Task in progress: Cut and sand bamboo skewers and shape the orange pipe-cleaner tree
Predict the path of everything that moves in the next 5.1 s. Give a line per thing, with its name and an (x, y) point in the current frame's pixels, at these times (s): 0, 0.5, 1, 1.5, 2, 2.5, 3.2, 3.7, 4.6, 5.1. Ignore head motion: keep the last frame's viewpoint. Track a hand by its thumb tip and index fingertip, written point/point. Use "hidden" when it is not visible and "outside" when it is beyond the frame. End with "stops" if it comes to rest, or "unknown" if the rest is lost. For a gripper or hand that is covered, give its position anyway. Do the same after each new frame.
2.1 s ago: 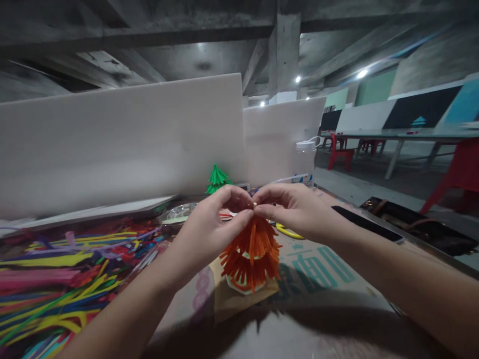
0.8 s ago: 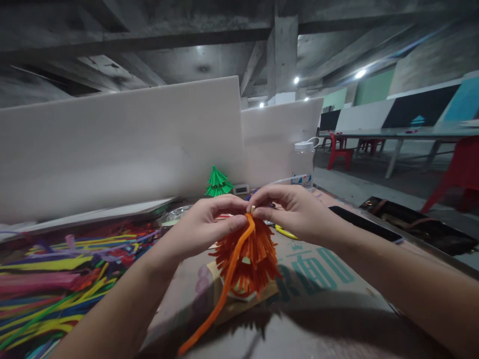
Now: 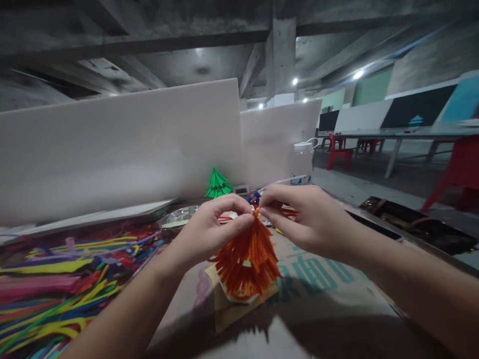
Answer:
long orange pipe cleaner: (284, 212) (260, 210) (264, 211) (258, 217) (259, 215) hidden hidden hidden (246, 201) (237, 191)
left hand: (253, 214)/(250, 221) (255, 217)/(252, 226) (256, 219)/(253, 216) (254, 220)/(252, 211) (255, 217)/(255, 222) (251, 218)/(255, 220) (253, 215)/(256, 221) (255, 219)/(254, 221) (255, 224)/(256, 199) (256, 223)/(262, 197)
right hand: (264, 214)/(266, 220) (263, 206)/(260, 211) (261, 213)/(256, 218) (256, 220)/(251, 220) (266, 212)/(259, 220) (262, 217)/(259, 223) (256, 216)/(260, 213) (260, 213)/(257, 216) (256, 211)/(251, 213) (257, 211)/(251, 214)

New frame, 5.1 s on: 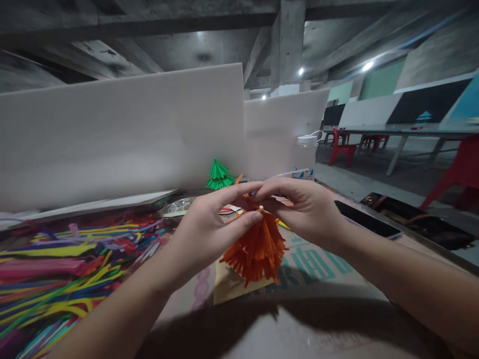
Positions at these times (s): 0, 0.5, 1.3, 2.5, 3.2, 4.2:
long orange pipe cleaner: (239, 181) (223, 169) (224, 277) (351, 242) (264, 205) hidden
left hand: (258, 213)/(265, 187) (252, 206)/(255, 200) (250, 205)/(249, 203) (254, 201)/(252, 206) (259, 205)/(260, 207) (256, 208)/(264, 209)
right hand: (260, 201)/(254, 204) (255, 205)/(252, 209) (251, 203)/(251, 203) (256, 194)/(256, 201) (269, 201)/(266, 205) (261, 201)/(257, 205)

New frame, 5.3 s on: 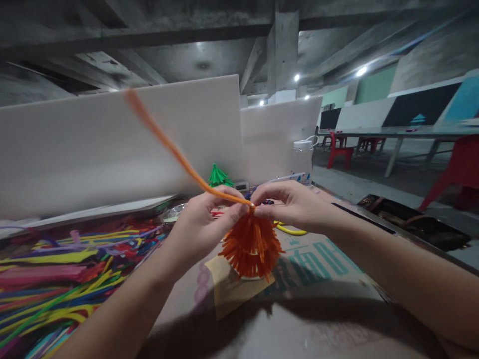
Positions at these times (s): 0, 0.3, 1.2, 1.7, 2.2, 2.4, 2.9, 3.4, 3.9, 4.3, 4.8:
long orange pipe cleaner: (180, 158) (197, 281) (256, 286) (259, 210) (257, 205) (257, 206) hidden hidden hidden (212, 266) (185, 256)
left hand: (247, 206)/(250, 209) (251, 204)/(253, 206) (255, 212)/(252, 217) (253, 209)/(253, 211) (253, 210)/(253, 213) (254, 211)/(258, 210) (254, 213)/(255, 216) (246, 210)/(239, 217) (238, 211)/(246, 218) (242, 214)/(241, 214) (247, 211)/(245, 213)
right hand: (251, 212)/(250, 214) (251, 211)/(251, 214) (246, 231)/(245, 221) (265, 208)/(262, 208) (261, 199)/(257, 206) (260, 197)/(256, 206) (255, 207)/(251, 210) (249, 210)/(247, 209) (251, 206)/(250, 208) (250, 208)/(249, 211) (248, 211)/(249, 211)

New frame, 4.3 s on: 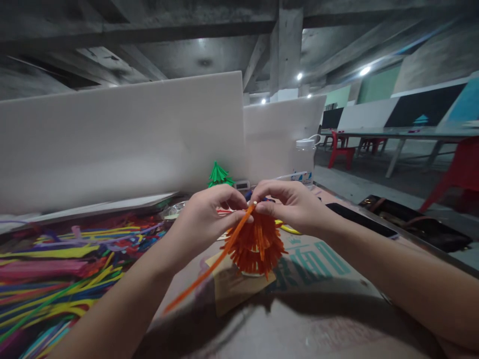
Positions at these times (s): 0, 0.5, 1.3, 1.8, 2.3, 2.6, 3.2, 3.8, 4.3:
orange pipe-cleaner tree: (255, 243) (254, 244) (253, 245) (255, 246) (253, 246) (253, 247) (258, 255) (249, 251) (257, 258)
long orange pipe cleaner: (215, 264) (188, 253) (279, 269) (263, 211) (260, 206) (261, 204) (263, 176) (261, 180) (259, 192)
left hand: (245, 212)/(244, 212) (250, 210)/(248, 212) (257, 210)/(254, 209) (260, 210)/(256, 204) (262, 212)/(257, 214) (264, 218)/(260, 222) (271, 225)/(269, 222) (254, 209)/(253, 209) (259, 224)/(266, 216)
right hand: (253, 207)/(252, 210) (251, 209)/(252, 210) (251, 206)/(252, 211) (262, 218)/(259, 207) (269, 204)/(267, 210) (266, 199)/(262, 205) (263, 198)/(254, 209) (260, 211)/(256, 209) (261, 205)/(253, 212)

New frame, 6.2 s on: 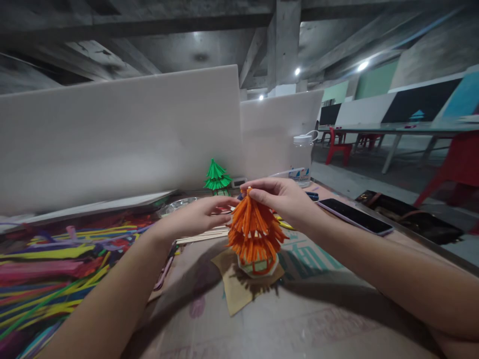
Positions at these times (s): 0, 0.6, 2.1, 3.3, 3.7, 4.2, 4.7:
orange pipe-cleaner tree: (255, 233) (257, 237) (218, 200) (239, 240) (243, 242) stops
long orange pipe cleaner: (249, 190) (215, 163) (140, 140) (223, 170) (227, 174) (217, 168) (212, 165)
left hand: (238, 219)/(248, 207) (242, 194)/(245, 181) (201, 167)/(207, 169) (244, 192)/(246, 197) (244, 192)/(248, 190) (243, 193)/(244, 188) (240, 197)/(238, 198)
right hand: (246, 193)/(240, 189) (245, 198)/(245, 196) (237, 224)/(239, 223) (250, 197)/(248, 195) (249, 198)/(240, 194) (245, 199)/(244, 202) (245, 198)/(242, 197)

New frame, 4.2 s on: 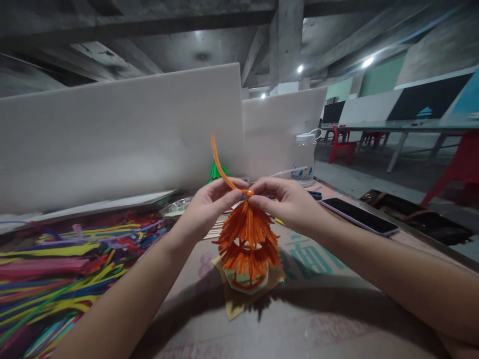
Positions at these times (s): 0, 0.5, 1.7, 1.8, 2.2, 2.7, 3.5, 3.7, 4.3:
orange pipe-cleaner tree: (248, 243) (246, 244) (241, 258) (244, 265) (247, 250) (248, 251) (250, 263) (250, 263) (249, 273)
long orange pipe cleaner: (219, 168) (214, 164) (203, 168) (194, 177) (298, 151) (318, 166) (251, 200) (253, 202) (244, 206)
left hand: (245, 192)/(246, 187) (243, 196)/(241, 198) (253, 198)/(250, 196) (253, 205)/(256, 200) (254, 202)/(259, 198) (255, 198)/(253, 209) (255, 204)/(251, 207) (254, 205)/(251, 209) (248, 210)/(247, 208)
right hand: (248, 199)/(246, 201) (247, 198)/(245, 197) (250, 241)/(232, 238) (249, 250)/(221, 243) (268, 204)/(259, 208) (264, 194)/(260, 202) (260, 201)/(254, 208) (255, 199)/(251, 206) (249, 204)/(243, 208)

